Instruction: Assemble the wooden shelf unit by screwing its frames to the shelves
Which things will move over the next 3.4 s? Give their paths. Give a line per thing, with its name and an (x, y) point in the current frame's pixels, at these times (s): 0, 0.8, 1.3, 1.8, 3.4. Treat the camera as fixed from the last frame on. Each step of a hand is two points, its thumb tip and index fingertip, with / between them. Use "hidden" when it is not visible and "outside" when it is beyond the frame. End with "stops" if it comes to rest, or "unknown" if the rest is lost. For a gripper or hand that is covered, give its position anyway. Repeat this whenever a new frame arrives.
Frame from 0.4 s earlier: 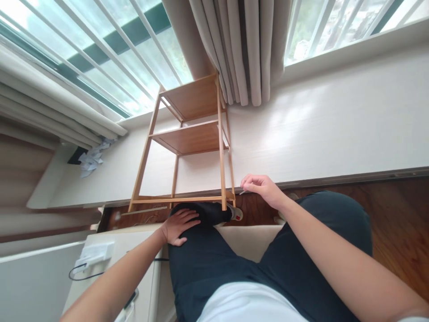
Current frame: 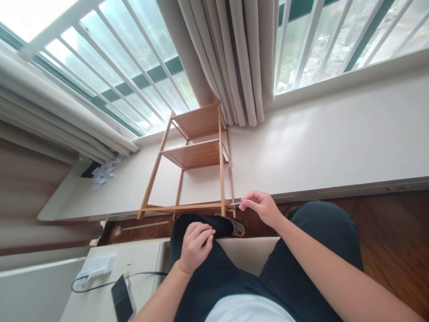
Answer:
left hand: (208, 234)/(214, 232) (218, 207)/(221, 202) stops
right hand: (242, 200)/(242, 202) (237, 202)/(238, 203) (236, 204)/(235, 205) (239, 208)/(232, 210) (238, 204)/(239, 207)

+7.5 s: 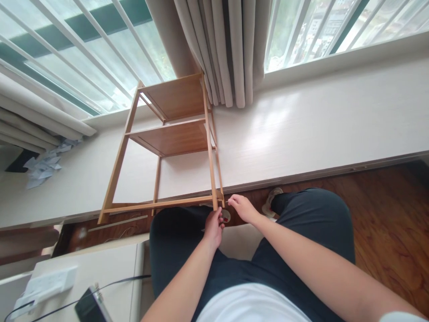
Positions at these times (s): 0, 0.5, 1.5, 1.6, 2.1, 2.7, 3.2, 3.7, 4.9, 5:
left hand: (223, 206)/(220, 212) (223, 200)/(222, 201) stops
right hand: (229, 201)/(229, 207) (227, 200)/(227, 205) (226, 197)/(229, 204) (226, 196)/(229, 204) (226, 193)/(229, 206) (235, 196)/(230, 198) (238, 198)/(231, 197) (232, 194)/(235, 194) (233, 195)/(240, 196) (232, 196)/(238, 197)

